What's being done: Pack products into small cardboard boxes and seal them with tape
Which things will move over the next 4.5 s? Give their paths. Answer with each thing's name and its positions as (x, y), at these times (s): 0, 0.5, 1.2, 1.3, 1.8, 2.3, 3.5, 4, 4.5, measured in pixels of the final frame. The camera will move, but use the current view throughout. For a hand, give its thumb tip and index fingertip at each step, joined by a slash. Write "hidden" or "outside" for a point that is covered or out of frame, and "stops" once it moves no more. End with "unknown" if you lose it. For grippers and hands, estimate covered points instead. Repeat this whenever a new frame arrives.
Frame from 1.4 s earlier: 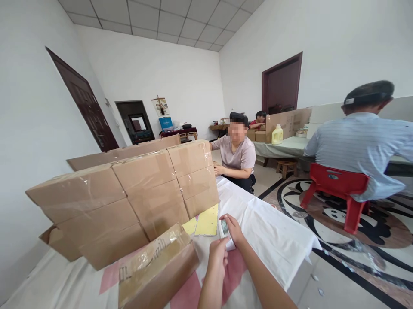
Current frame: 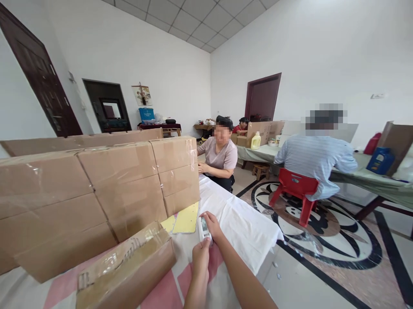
taped small cardboard box: (128, 270) (128, 270) (128, 270) (128, 270) (128, 270) (128, 270) (115, 275) (122, 269) hidden
small white sticker label: hidden (205, 247) (160, 277) (157, 279) hidden hidden hidden hidden hidden
left hand: (212, 235)/(210, 248) (209, 247)/(207, 261) (150, 281)/(164, 280) (145, 287)/(158, 287) (94, 301)/(111, 295) (125, 282)/(130, 276) (146, 263)/(150, 245) (146, 262)/(147, 249) (55, 250)/(68, 253)
right hand: (204, 213)/(200, 219) (209, 211)/(206, 216) (163, 283)/(160, 282) (156, 285)/(155, 284) (140, 263)/(143, 271) (141, 234)/(146, 235) (160, 230)/(159, 231) (172, 260)/(173, 264) unknown

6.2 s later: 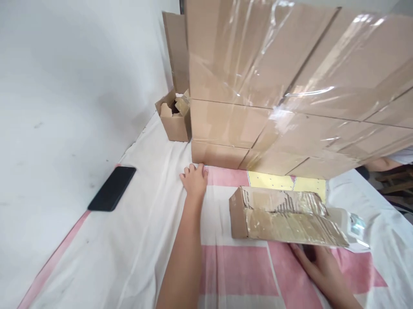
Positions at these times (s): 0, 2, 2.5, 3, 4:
right hand: (293, 245)/(296, 236) (305, 259)/(302, 243) (295, 254)/(293, 236) (305, 257)/(306, 248) (326, 181)/(315, 171)

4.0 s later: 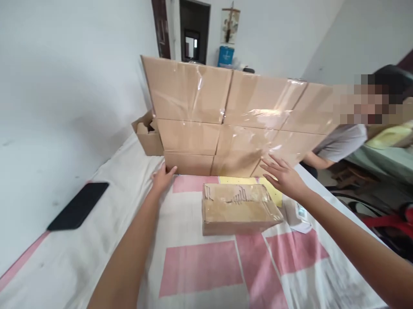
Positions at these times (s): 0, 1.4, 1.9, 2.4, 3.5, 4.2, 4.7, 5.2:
taped small cardboard box: (239, 208) (239, 208) (239, 208) (240, 206) (239, 211) (230, 213) (241, 223) (376, 238)
small white sticker label: hidden (219, 194) (281, 212) (256, 206) (253, 215) (244, 216) (245, 231) hidden
right hand: (269, 173)/(262, 168) (297, 242)/(297, 213) (290, 220)/(285, 222) (269, 213)/(259, 209) (263, 214)/(260, 198) (255, 219)/(252, 199) (254, 239)/(252, 215) outside

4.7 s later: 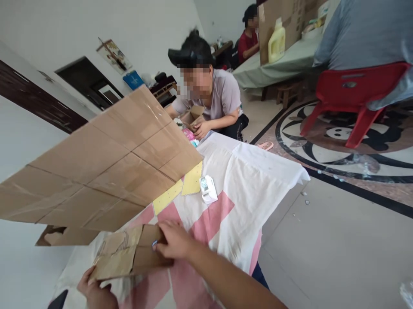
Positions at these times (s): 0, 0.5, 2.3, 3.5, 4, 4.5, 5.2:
taped small cardboard box: (132, 251) (184, 199) (210, 149) stops
open-flap small cardboard box: (88, 222) (88, 222) (88, 222) (73, 227) (56, 286) (170, 206) (178, 204)
colorful product pouch: hidden hidden (52, 237) (67, 228) outside (149, 259) (143, 264)
small white sticker label: (155, 246) hidden (220, 154) stops
right hand: (152, 252)/(153, 230) (210, 214)/(216, 191) (137, 193)/(137, 191) (62, 248)/(60, 242) outside (117, 280)/(118, 266) (164, 273)/(164, 249)

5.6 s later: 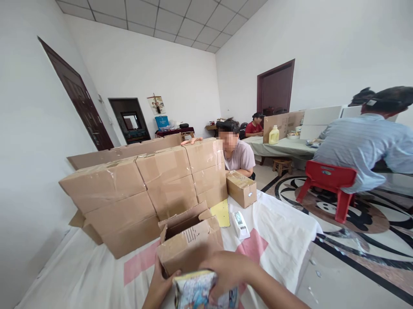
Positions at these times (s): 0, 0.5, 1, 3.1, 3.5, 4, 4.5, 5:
open-flap small cardboard box: (190, 240) (187, 248) (194, 250) (197, 248) (196, 251) (196, 251) (198, 248) (199, 243)
colorful product pouch: (201, 291) (226, 217) (179, 217) hidden hidden hidden hidden hidden
left hand: (179, 267)/(167, 246) (180, 271)/(167, 250) (181, 274)/(167, 246) (180, 278)/(165, 245) (182, 279)/(170, 245) (183, 275)/(165, 245) (186, 265)/(184, 248) (203, 255)/(200, 236)
right hand: outside/(202, 284) (226, 218)/(222, 206) (190, 223)/(183, 214) (188, 243)/(178, 244) (184, 242)/(174, 241) (208, 236)/(201, 229) (243, 213)/(242, 208) (239, 223)/(238, 212)

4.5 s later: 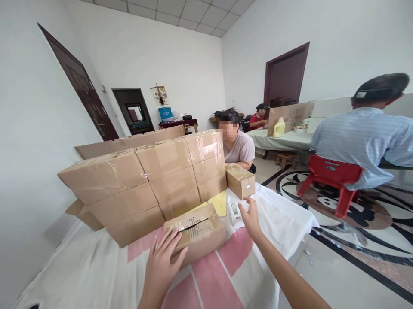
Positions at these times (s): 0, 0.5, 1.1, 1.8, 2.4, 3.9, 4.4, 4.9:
left hand: (182, 247)/(182, 233) (199, 239)/(197, 223) (237, 229)/(235, 215) (241, 232)/(236, 216) (240, 230)/(235, 214) (236, 230)/(236, 220) (237, 227)/(237, 221) unknown
right hand: (240, 204)/(239, 200) (235, 213)/(235, 203) (237, 215)/(236, 205) (239, 210)/(236, 204) (242, 208)/(239, 211) (238, 215)/(239, 216) (236, 213)/(236, 214) (236, 210)/(236, 214)

